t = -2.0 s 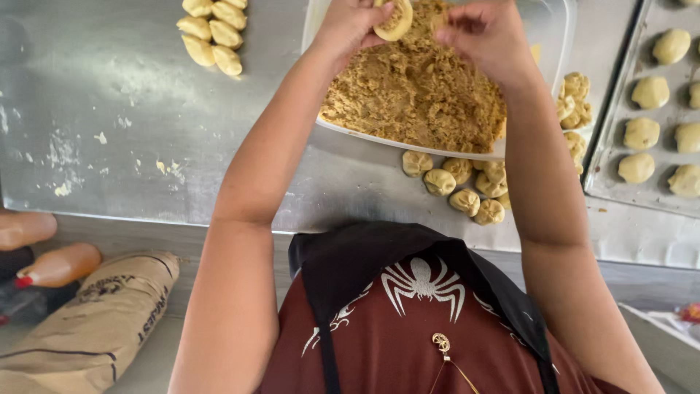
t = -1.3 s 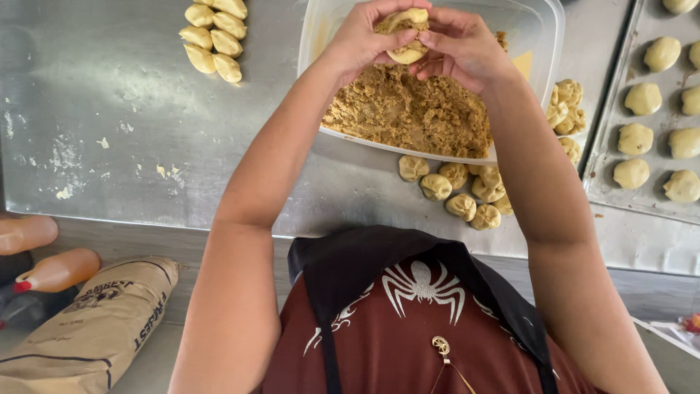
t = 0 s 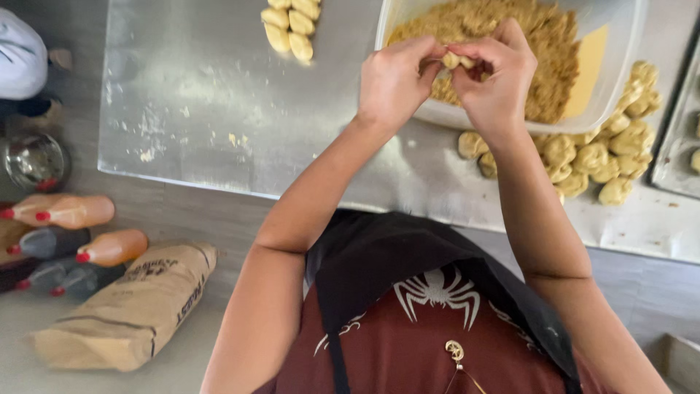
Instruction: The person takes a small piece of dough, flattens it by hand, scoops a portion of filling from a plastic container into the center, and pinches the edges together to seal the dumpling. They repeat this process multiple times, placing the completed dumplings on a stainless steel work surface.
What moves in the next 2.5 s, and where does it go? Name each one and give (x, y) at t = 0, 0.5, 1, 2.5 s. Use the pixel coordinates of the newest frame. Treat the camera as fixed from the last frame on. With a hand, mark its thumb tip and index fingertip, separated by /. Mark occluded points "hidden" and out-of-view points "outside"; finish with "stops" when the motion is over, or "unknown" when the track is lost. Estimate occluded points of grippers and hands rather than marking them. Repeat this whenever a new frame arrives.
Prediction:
piece of yellow dough: (453, 61) (370, 143) (376, 139) hidden
piece of yellow dough: (300, 46) hidden hidden (424, 137)
left hand: (438, 59)/(437, 51) (371, 146)/(375, 117) (375, 152)/(370, 140) (420, 153)/(418, 137)
right hand: (459, 63)/(453, 48) (374, 157)/(366, 138) (385, 150)/(385, 123) (430, 149)/(433, 127)

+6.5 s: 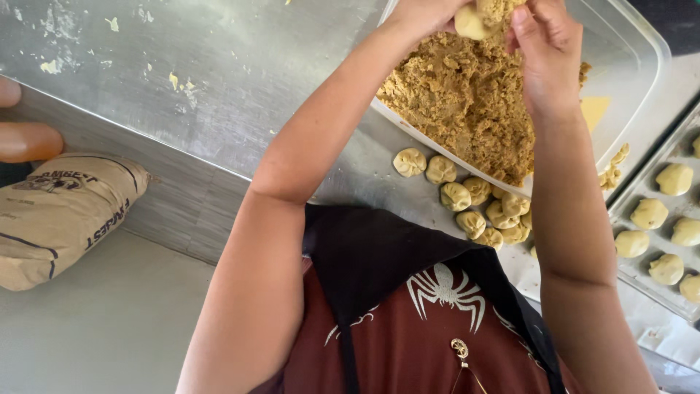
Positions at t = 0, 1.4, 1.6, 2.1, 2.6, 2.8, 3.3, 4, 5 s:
piece of yellow dough: (474, 21) (497, 42) (499, 51) (529, 66) (409, 132) (397, 133) (417, 131) (407, 136) (468, 165)
piece of yellow dough: outside outside outside outside outside outside outside outside (533, 135)
left hand: outside (494, 32)/(500, 20) (492, 54)/(505, 30) (513, 84)/(549, 34) (415, 131)/(408, 120) (402, 136)/(396, 118) (412, 133)/(409, 124) (398, 106)/(402, 90) (513, 147)/(538, 125)
right hand: (518, 14)/(509, 5) (527, 38)/(509, 22) (506, 55)/(505, 36) (532, 95)/(563, 42) (420, 144)/(419, 111) (402, 149)/(406, 118) (423, 138)/(432, 120) (409, 151)/(414, 137) (479, 169)/(490, 157)

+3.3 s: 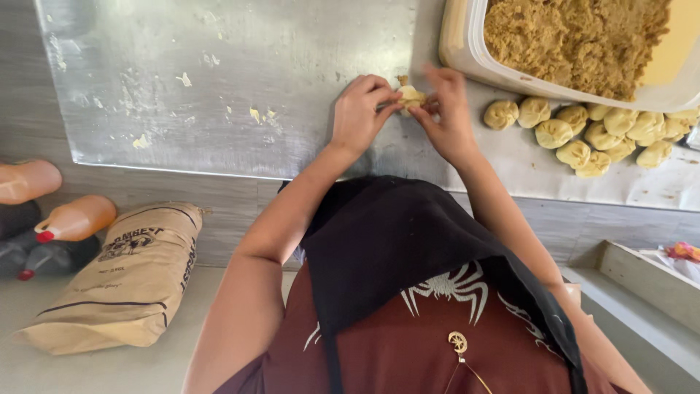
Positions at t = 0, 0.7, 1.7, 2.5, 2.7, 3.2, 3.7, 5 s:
piece of yellow dough: (409, 97) (401, 106) (476, 117) (457, 110) (453, 108) (441, 104) stops
piece of yellow dough: outside outside (600, 47) (642, 18) (640, 29) outside outside outside
left hand: (401, 103)/(395, 95) (377, 80)/(376, 62) (503, 95)/(524, 61) (537, 61)/(544, 43) (550, 61)/(558, 35) outside outside outside
right hand: (414, 105)/(419, 82) (404, 123)/(404, 107) (485, 120)/(495, 103) (560, 85)/(559, 52) (559, 74)/(559, 55) (498, 44)/outside (470, 71)/outside (522, 14)/outside

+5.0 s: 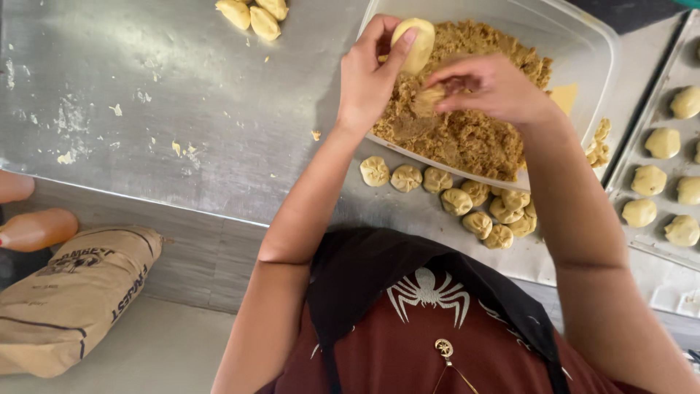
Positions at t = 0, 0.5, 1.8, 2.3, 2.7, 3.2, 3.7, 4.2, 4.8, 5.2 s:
piece of yellow dough: (413, 45) (450, 57) (448, 97) (352, 153) (372, 150) (376, 143) (458, 192) (463, 187) (448, 188) (438, 188)
piece of yellow dough: (264, 24) (264, 24) (264, 24) hidden hidden hidden hidden hidden (421, 162) (417, 171)
left hand: (411, 34)/(405, 34) (449, 70)/(450, 32) (429, 110)/(446, 86) (352, 158)/(345, 143) (368, 160)/(367, 145) (369, 161)/(379, 146) (315, 49)/(312, 34) (318, 21)/(310, 19) (435, 167)/(439, 139) (406, 173)/(411, 159)
right hand: (434, 107)/(423, 82) (464, 74)/(472, 39) (450, 110)/(464, 85) (364, 166)/(354, 151) (379, 155)/(376, 149) (381, 155)/(382, 145) (462, 195)/(458, 195) (469, 197)/(480, 187) (442, 171)/(452, 159) (452, 175)/(455, 161)

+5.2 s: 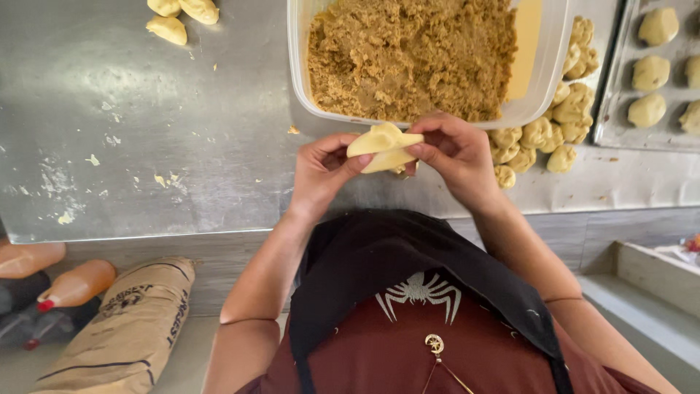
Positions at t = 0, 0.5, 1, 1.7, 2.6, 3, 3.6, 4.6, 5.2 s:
piece of yellow dough: (414, 158) (398, 164) stops
piece of yellow dough: (384, 148) (357, 33) (355, 4) (375, 15) (369, 66) (329, 139) (296, 159) (305, 162) (304, 161)
piece of yellow dough: (167, 30) (167, 30) (167, 30) (167, 30) (167, 30) hidden hidden hidden (292, 86)
left hand: (367, 156)/(369, 139) (354, 42)/(343, 23) (354, 8)/outside (377, 9)/outside (374, 90)/(367, 31) (321, 150)/(307, 127) (302, 166)/(283, 144) (219, 89)/(196, 74) (297, 101)/(266, 65)
right hand: (412, 147)/(410, 132) (369, 93)/(368, 52) (404, 34)/(396, 14) (389, 20)/(397, 9) (386, 84)/(377, 33) (341, 148)/(329, 134) (307, 171)/(286, 149) (311, 180)/(301, 167) (323, 140)/(318, 98)

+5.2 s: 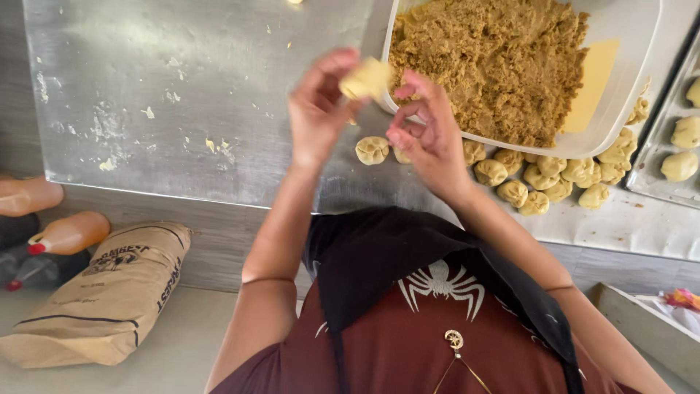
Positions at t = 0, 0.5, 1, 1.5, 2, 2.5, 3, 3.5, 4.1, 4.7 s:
piece of yellow dough: (365, 80) (411, 121) (442, 146) (412, 44) (406, 30) (405, 25) (421, 24) (436, 21) (487, 8) (446, 14)
left hand: (363, 96)/(346, 56) (413, 135)/(404, 119) (437, 150)/(425, 136) (411, 36)/(401, 27) (403, 31)/(391, 22) (405, 31)/(394, 21) (420, 15)/(407, 9) (440, 32)/(446, 15) (479, 47)/outside outside
right hand: (391, 136)/(397, 95) (415, 147)/(436, 103) (455, 149)/(464, 141) (409, 73)/(408, 22) (407, 55)/(402, 24) (423, 68)/(421, 59) (463, 55)/(444, 41) (449, 39)/(443, 25) (487, 26)/(497, 2) (506, 1)/outside

